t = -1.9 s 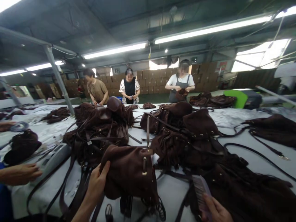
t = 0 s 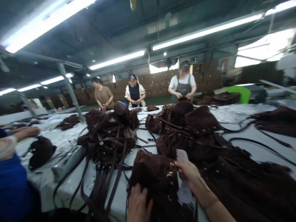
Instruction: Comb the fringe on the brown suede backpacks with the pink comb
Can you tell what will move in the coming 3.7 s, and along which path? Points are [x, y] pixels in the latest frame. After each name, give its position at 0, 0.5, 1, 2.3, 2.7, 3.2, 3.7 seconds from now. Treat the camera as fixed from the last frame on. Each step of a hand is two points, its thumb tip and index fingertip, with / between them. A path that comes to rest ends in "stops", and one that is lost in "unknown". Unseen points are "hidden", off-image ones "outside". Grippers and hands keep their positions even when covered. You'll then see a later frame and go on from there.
pink comb: [183, 167] [189, 169] [169, 178] [169, 192] [175, 190] [176, 198] [143, 177]
brown suede fringed backpack: [154, 184] [158, 177] [160, 190] [160, 180] [162, 181] [158, 183] [164, 184]
left hand: [146, 197]/[146, 188] [145, 162]/[143, 162] [163, 159]/[157, 159] [149, 180]/[144, 176] [155, 186]/[152, 190] [144, 182]/[145, 190] [150, 182]/[149, 192]

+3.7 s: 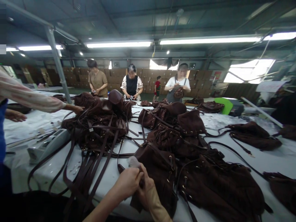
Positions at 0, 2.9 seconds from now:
pink comb: [136, 168] [161, 176]
brown suede fringed backpack: [155, 176] [146, 178]
left hand: [143, 173]/[140, 181] [134, 156]/[136, 167]
right hand: [136, 178]/[137, 165] [159, 175]/[158, 169]

